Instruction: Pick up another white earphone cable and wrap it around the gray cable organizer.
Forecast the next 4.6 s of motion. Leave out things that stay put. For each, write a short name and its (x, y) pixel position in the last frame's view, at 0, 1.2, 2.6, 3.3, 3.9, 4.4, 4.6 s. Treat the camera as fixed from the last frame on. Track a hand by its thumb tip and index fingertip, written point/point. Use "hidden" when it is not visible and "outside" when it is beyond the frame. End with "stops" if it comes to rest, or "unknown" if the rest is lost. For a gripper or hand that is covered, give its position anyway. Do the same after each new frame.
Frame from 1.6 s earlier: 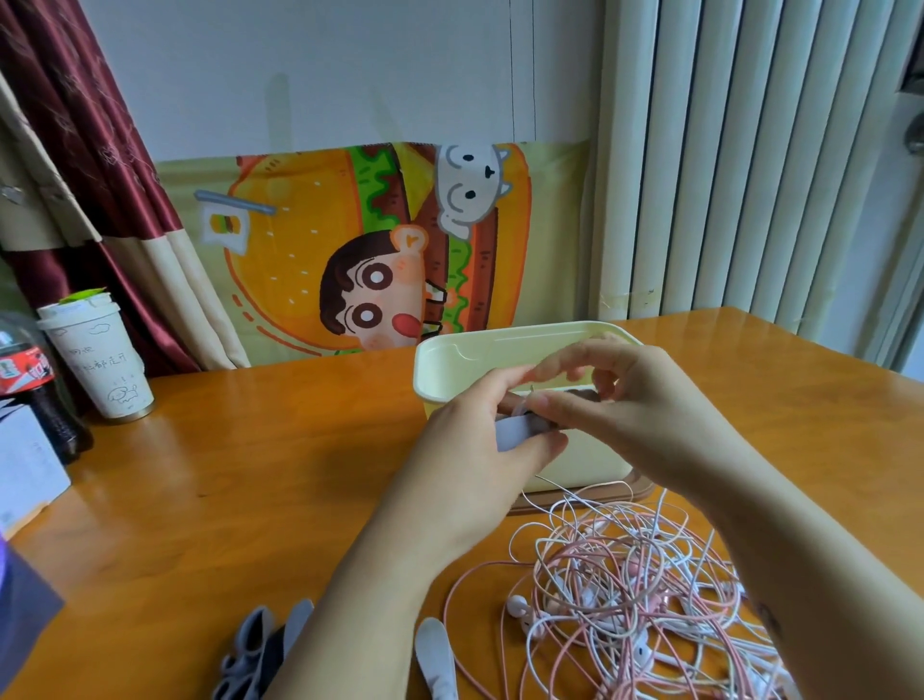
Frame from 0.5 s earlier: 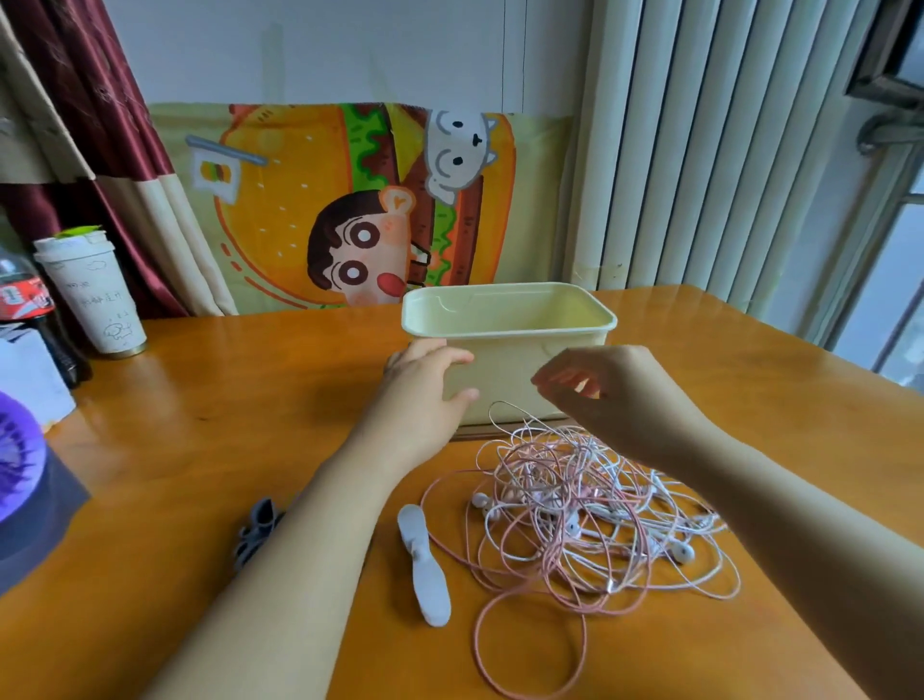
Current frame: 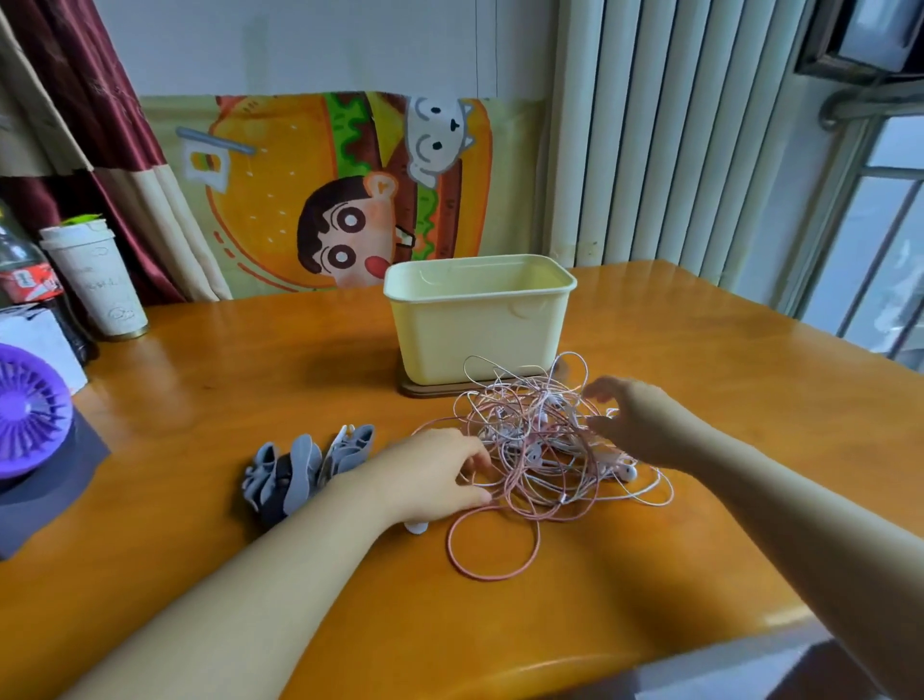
white wired earphones: hidden (541, 320) (486, 174) (497, 315) (498, 363) (500, 338) (525, 383)
tangle of pink and white earphones: (534, 440) (541, 442) (570, 338) (547, 389) (537, 427) (544, 414) (541, 416)
left hand: (496, 490)/(494, 461) (449, 357)/(456, 354) (358, 156)/(388, 217) (449, 306)/(447, 336) (470, 338)/(445, 359) (453, 230)/(451, 283) (519, 254)/(504, 262)
right hand: (589, 419)/(581, 393) (558, 285)/(559, 272) (739, 115)/(695, 152) (613, 270)/(646, 291) (587, 360)/(593, 361) (606, 221)/(602, 247) (622, 179)/(601, 213)

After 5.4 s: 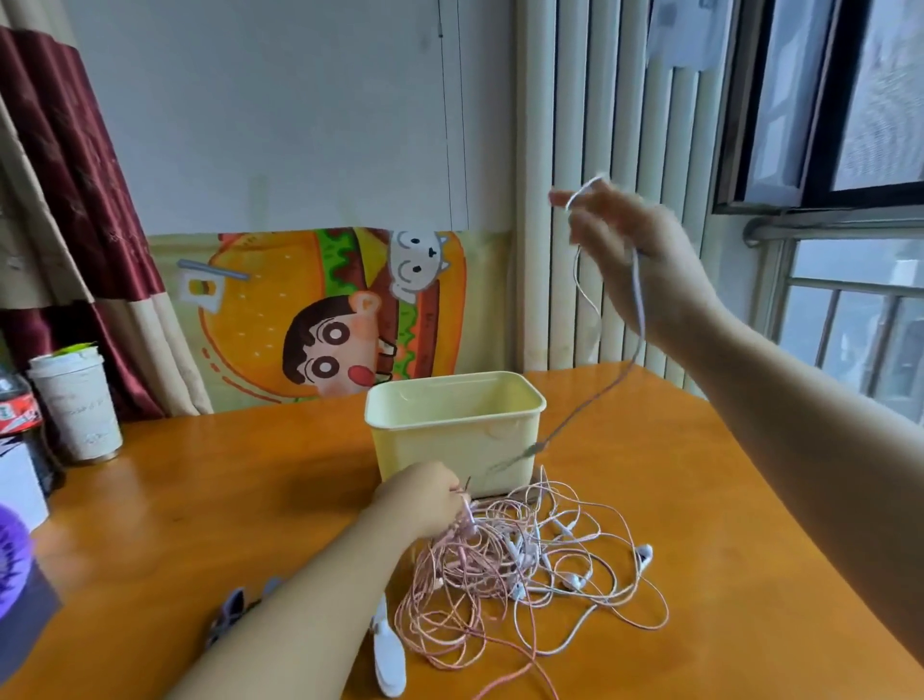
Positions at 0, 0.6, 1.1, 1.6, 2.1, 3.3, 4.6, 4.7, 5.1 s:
pale gray winged cable organizer: (385, 638) (385, 638) (385, 638) (385, 638) (384, 637) (396, 445) (372, 492) (365, 490) (389, 341)
white wired earphones: (520, 456) (451, 465) (474, 432) (437, 416) (421, 455) (441, 345) (463, 359) (472, 359) (436, 384)
left hand: (451, 494)/(446, 514) (404, 343)/(424, 351) (436, 355)/(449, 383) (384, 467)/(413, 438) (344, 612)/(406, 584) (391, 454)/(410, 433) (380, 476)/(390, 480) (367, 471)/(378, 476) (416, 341)/(431, 327)
right hand: (567, 210)/(565, 238) (584, 432)/(576, 404) (425, 427)/(427, 399) (500, 376)/(493, 406) (444, 391)/(436, 418) (455, 301)/(445, 327) (460, 256)/(459, 281) (464, 264)/(463, 288) (427, 341)/(430, 352)

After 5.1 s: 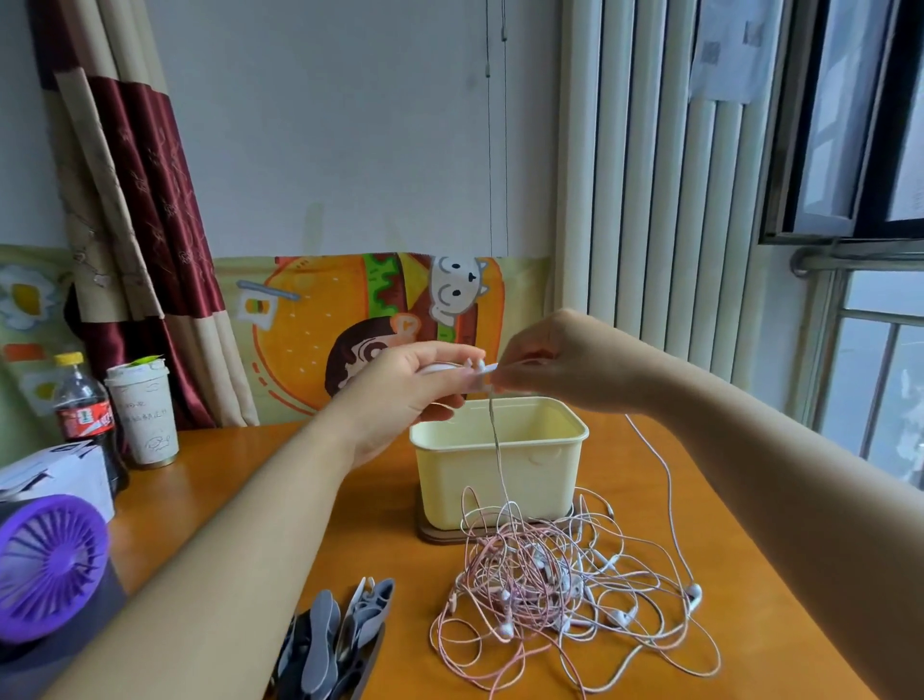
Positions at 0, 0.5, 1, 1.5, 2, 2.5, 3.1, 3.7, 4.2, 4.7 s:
pale gray winged cable organizer: (462, 372) (505, 417) (523, 504) (497, 487) (470, 435) (461, 438) (473, 438) (451, 429) stops
white wired earphones: (492, 411) (505, 427) (526, 463) (502, 485) (485, 446) (469, 457) (477, 451) (463, 440) (457, 454) (453, 453)
left hand: (473, 369)/(487, 357) (516, 414)/(519, 402) (535, 505)/(534, 488) (506, 490)/(511, 479) (465, 429)/(466, 428) (454, 432)/(457, 430) (472, 432)/(466, 427) (451, 425)/(451, 425) stops
right hand: (485, 370)/(486, 381) (495, 312)/(502, 327) (581, 276)/(560, 291) (572, 352)/(564, 367) (478, 455)/(489, 453) (471, 453)/(465, 464) (485, 447)/(476, 456) (461, 442)/(467, 445) (459, 455)/(462, 456) (459, 453)/(461, 453)

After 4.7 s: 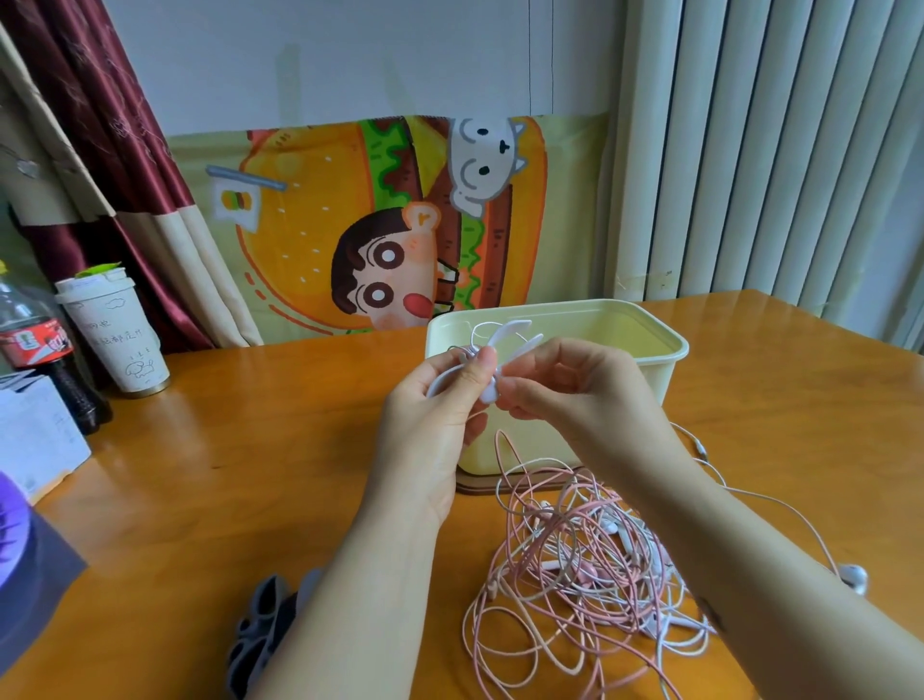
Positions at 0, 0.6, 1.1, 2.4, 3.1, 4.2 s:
pale gray winged cable organizer: (482, 361) (487, 359) (512, 446) (448, 340) (490, 336) (467, 334)
white wired earphones: (488, 385) (494, 385) (523, 470) (462, 366) (511, 348) (485, 328)
left hand: (493, 349)/(487, 347) (497, 349)/(496, 343) (553, 463)/(518, 437) (442, 337)/(463, 325) (490, 329)/(509, 337) (467, 331)/(484, 314)
right hand: (497, 386)/(502, 386) (512, 391)/(493, 384) (517, 408)/(484, 380) (483, 399)/(461, 399) (494, 368)/(507, 336) (505, 390)/(493, 417)

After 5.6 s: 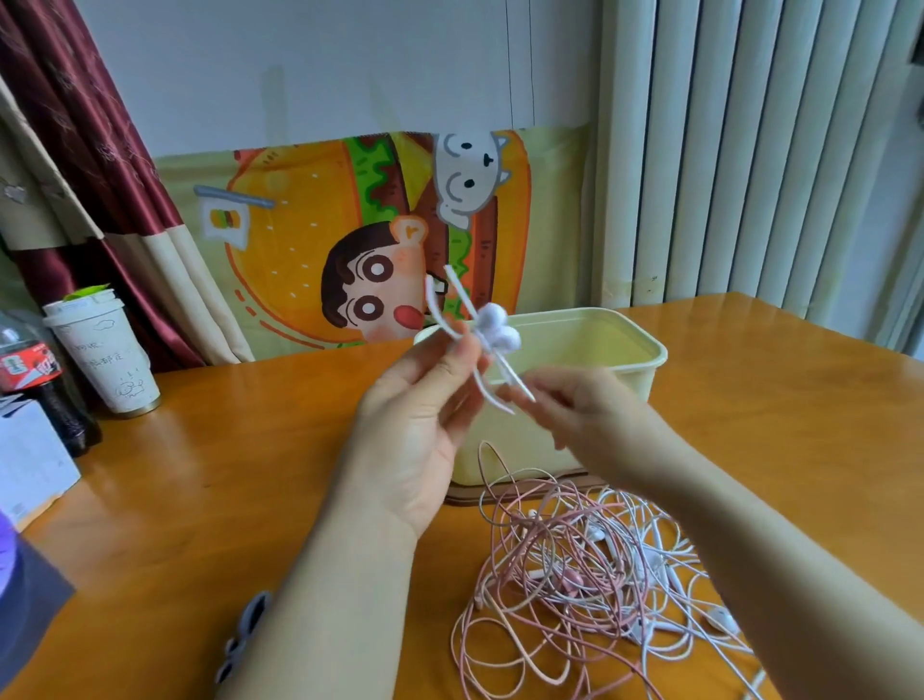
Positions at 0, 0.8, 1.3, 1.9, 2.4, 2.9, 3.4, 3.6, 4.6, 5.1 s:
pale gray winged cable organizer: (478, 341) (480, 379) (570, 414) (484, 356) (479, 381) (571, 419) (450, 340) (441, 348) (494, 345) (496, 374)
white wired earphones: (494, 331) (497, 379) (583, 428) (500, 350) (491, 381) (586, 435) (466, 331) (456, 345) (509, 343) (510, 375)
left hand: (481, 345)/(502, 318) (490, 377)/(485, 363) (575, 426)/(578, 389) (479, 357)/(502, 334) (489, 374)/(476, 352) (571, 438)/(581, 393) (446, 350)/(449, 317) (444, 355)/(440, 328) (488, 350)/(506, 321) (509, 371)/(497, 344)
right hand: (502, 388)/(491, 418) (488, 407)/(486, 428) (579, 328)/(591, 350) (503, 391)/(505, 433) (504, 392)/(511, 415) (588, 334)/(583, 345) (499, 384)/(482, 418) (483, 392)/(476, 411) (529, 370)/(519, 418) (526, 379)/(516, 421)

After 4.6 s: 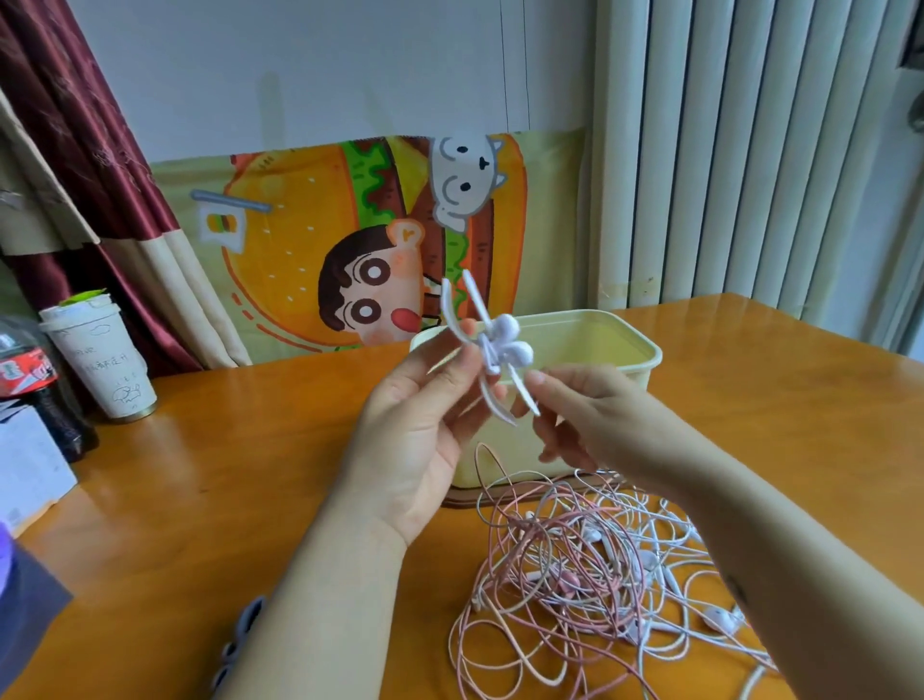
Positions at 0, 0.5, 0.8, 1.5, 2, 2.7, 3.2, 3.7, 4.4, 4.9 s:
pale gray winged cable organizer: (488, 348) (491, 377) (532, 426) (441, 354) (464, 375) (545, 415) (564, 411) (576, 403) (456, 342) (511, 379)
white wired earphones: (504, 346) (505, 378) (541, 437) (455, 351) (478, 370) (556, 416) (577, 411) (590, 413) (468, 339) (521, 386)
left hand: (483, 353)/(501, 324) (503, 374)/(491, 347) (539, 432)/(543, 398) (444, 355)/(443, 331) (463, 367)/(468, 353) (535, 416)/(553, 382) (569, 413)/(574, 381) (562, 443)/(580, 394) (463, 364)/(462, 333) (510, 395)/(511, 368)
right hand: (524, 373)/(515, 420) (521, 381)/(511, 424) (569, 310)/(566, 354) (484, 407)/(476, 445) (505, 410)/(505, 452) (564, 315)/(572, 344) (559, 309)/(572, 337) (559, 338)/(553, 374) (486, 405)/(469, 425) (542, 349)/(530, 371)

